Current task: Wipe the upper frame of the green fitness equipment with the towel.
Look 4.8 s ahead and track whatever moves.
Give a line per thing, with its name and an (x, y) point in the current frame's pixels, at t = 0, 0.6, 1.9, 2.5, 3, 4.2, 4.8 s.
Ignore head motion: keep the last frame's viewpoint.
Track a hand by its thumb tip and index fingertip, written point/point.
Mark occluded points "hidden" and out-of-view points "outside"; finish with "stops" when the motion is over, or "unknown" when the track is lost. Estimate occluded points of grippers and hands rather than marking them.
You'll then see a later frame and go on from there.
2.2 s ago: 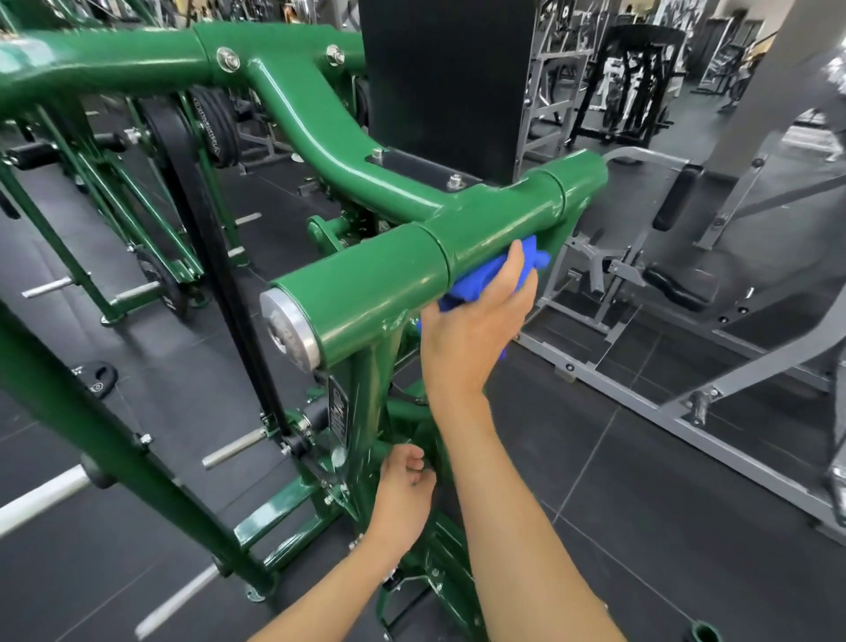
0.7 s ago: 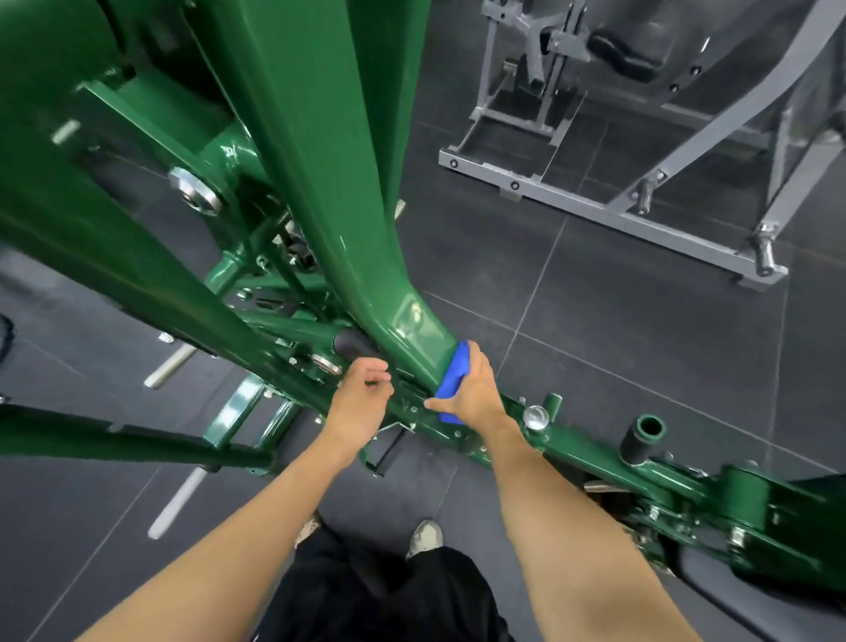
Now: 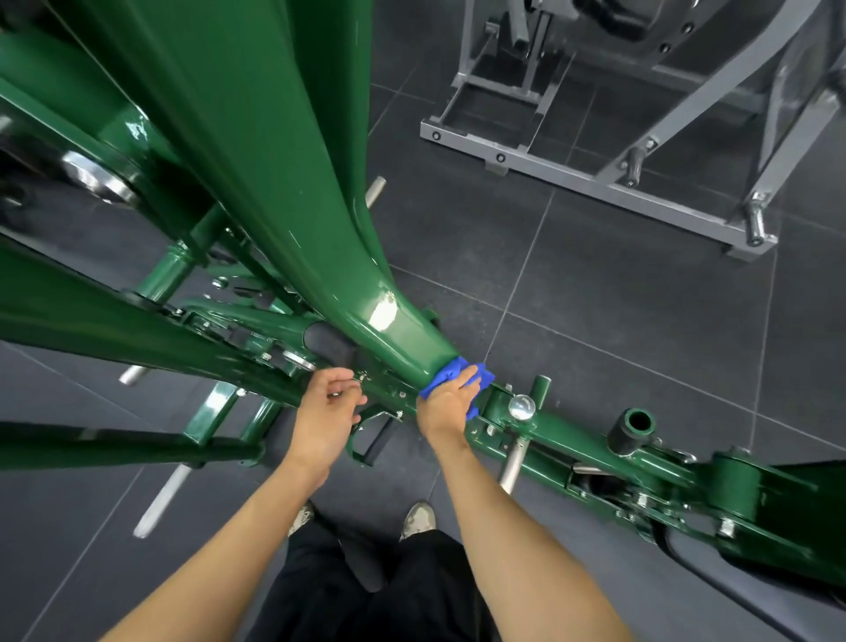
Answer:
blue towel: (459, 379) (463, 388) (284, 281) outside outside (153, 67) (148, 89)
left hand: (350, 389)/(350, 375) (336, 409)/(338, 393) (275, 333)/(270, 322) outside outside (146, 106)/(186, 74) (121, 116)/(157, 87)
right hand: (424, 390)/(471, 375) (434, 410)/(487, 385) (232, 291)/(256, 267) outside/(50, 283) outside unknown

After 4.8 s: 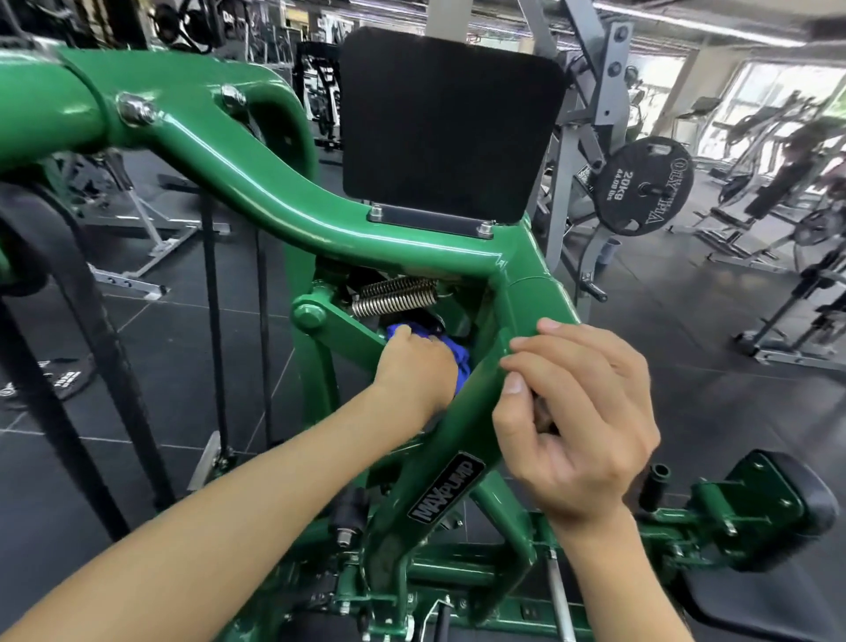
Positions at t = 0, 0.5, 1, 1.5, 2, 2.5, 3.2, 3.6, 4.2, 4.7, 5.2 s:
blue towel: (439, 347) (433, 345) (439, 350) (357, 307) (282, 281) (370, 387) (361, 425) (353, 435) (363, 399) (355, 415) (371, 402)
left hand: (434, 360)/(429, 345) (426, 356)/(415, 354) (430, 356)/(420, 358) (323, 328)/(333, 306) (271, 308)/(275, 286) (375, 389)/(380, 391) (371, 452)/(364, 422) (368, 459)/(354, 434) (373, 408)/(386, 406) (357, 424)/(373, 415) (371, 411)/(382, 398)

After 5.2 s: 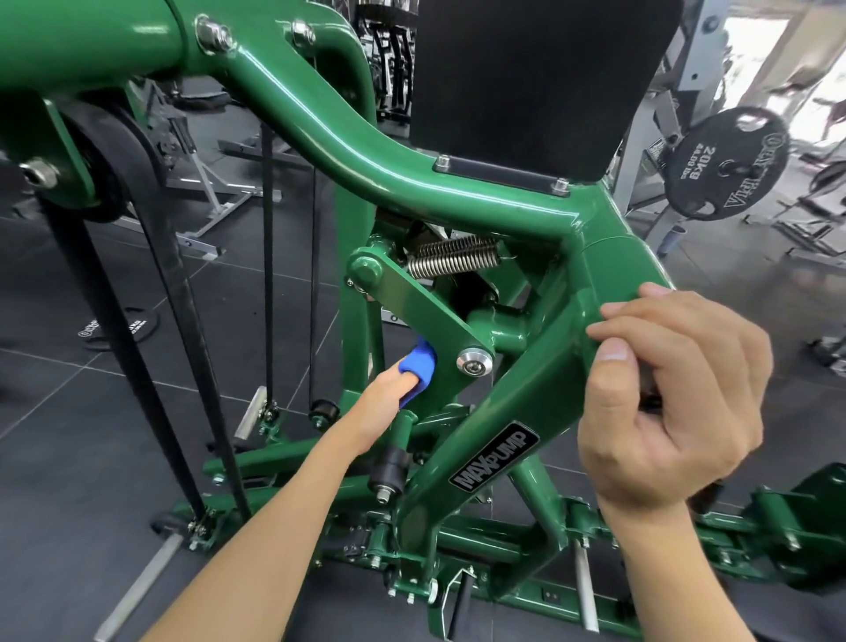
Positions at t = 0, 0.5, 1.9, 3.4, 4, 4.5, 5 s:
blue towel: (418, 367) hidden (424, 283) (384, 382) (464, 377) (434, 323) (385, 233)
left hand: (417, 376)/(429, 364) (442, 339)/(447, 359) (406, 298)/(437, 299) (354, 391)/(383, 374) (451, 375)/(482, 400) (395, 294)/(418, 318) (402, 249)/(382, 252)

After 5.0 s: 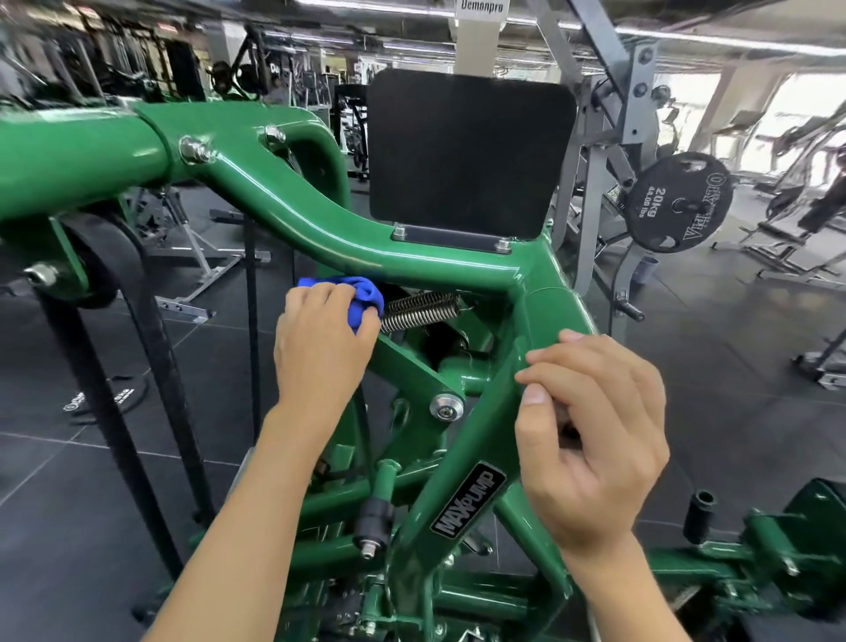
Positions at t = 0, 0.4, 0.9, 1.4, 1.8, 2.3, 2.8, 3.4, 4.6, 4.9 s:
blue towel: (352, 295) (391, 303) (361, 166) (488, 260) (418, 244) (486, 250) (384, 245) (380, 245) (356, 221) (378, 230)
left hand: (367, 308)/(350, 312) (395, 297)/(388, 300) (349, 169)/(347, 171) (491, 287)/(521, 253) (412, 303)/(417, 229) (472, 302)/(509, 239) (350, 289)/(368, 222) (367, 297)/(399, 246) (414, 245)/(387, 236) (429, 271)/(422, 240)

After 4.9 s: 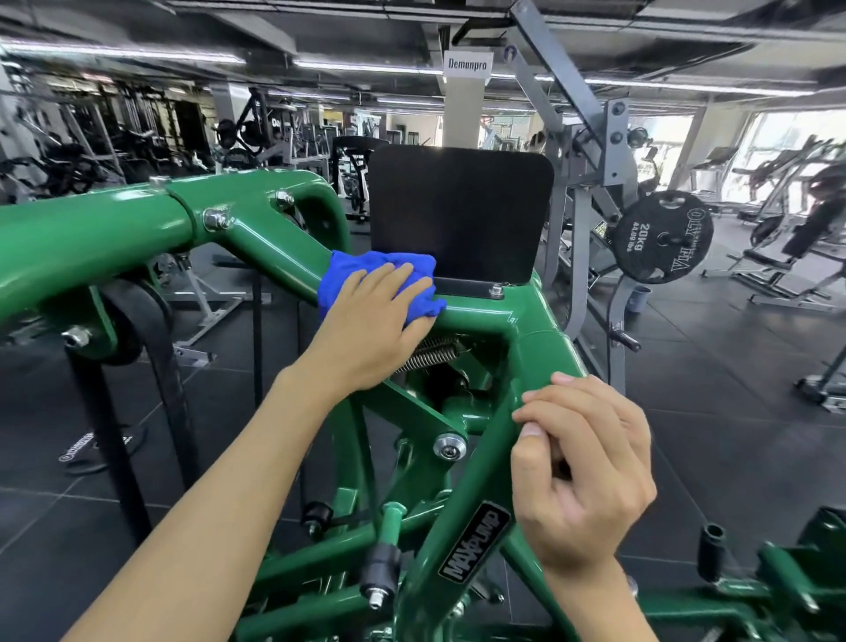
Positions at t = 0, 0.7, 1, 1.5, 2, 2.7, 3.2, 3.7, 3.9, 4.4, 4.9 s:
blue towel: (381, 281) (301, 248) (297, 241) (283, 228) (291, 229) (327, 257) (382, 270) (509, 297) (540, 299) (557, 318) (525, 280)
left hand: (429, 318)/(421, 288) (338, 274)/(323, 270) (340, 268)/(322, 258) (331, 268)/(314, 263) (330, 270)/(316, 262) (364, 285)/(349, 288) (408, 275)/(399, 294) (556, 285)/(514, 311) (582, 291)/(584, 329) (540, 283)/(568, 278) (609, 353)/(579, 314)
right hand: (547, 415)/(519, 419) (543, 417)/(517, 419) (541, 419)/(518, 420) (543, 412)/(513, 420) (546, 416)/(519, 420) (551, 421)/(526, 425) (551, 421)/(526, 423) (574, 428)/(534, 423) (620, 383)/(602, 358) (594, 298)/(578, 326) (545, 280)/(530, 264)

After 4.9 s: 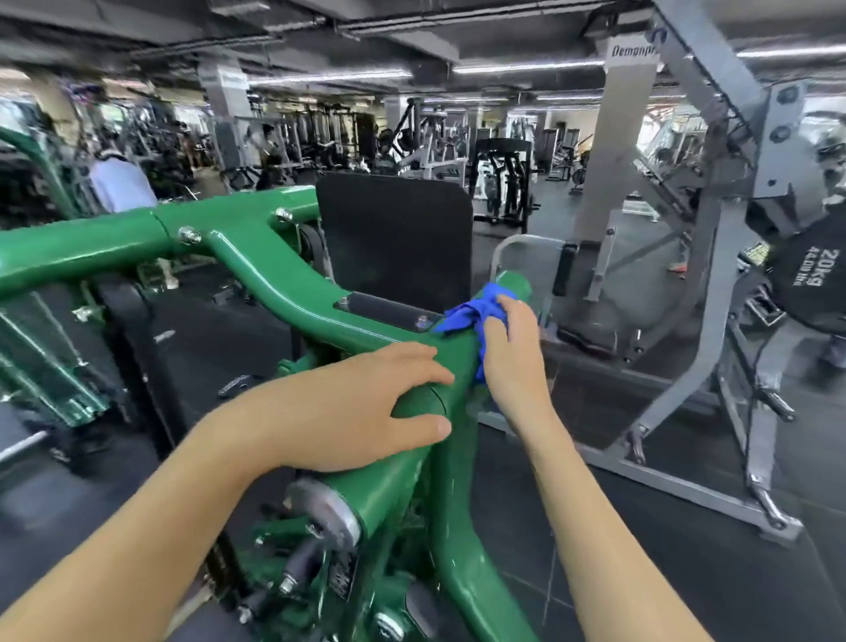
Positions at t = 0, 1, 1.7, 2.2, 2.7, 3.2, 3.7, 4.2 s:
blue towel: (477, 315) (509, 346) (511, 341) (511, 342) (529, 338) (509, 273) (473, 260) (528, 318)
left hand: (450, 418)/(463, 365) (467, 426)/(471, 380) (463, 429)/(469, 382) (465, 425)/(469, 379) (464, 427)/(467, 378) (460, 425)/(467, 378) (463, 429)/(469, 380) (465, 431)/(471, 385)
right hand: (492, 319)/(494, 298) (483, 356)/(485, 341) (479, 337)/(488, 323) (479, 336)/(485, 322) (518, 324)/(518, 324) (486, 274)/(485, 298) (464, 279)/(484, 294) (528, 287)/(515, 292)

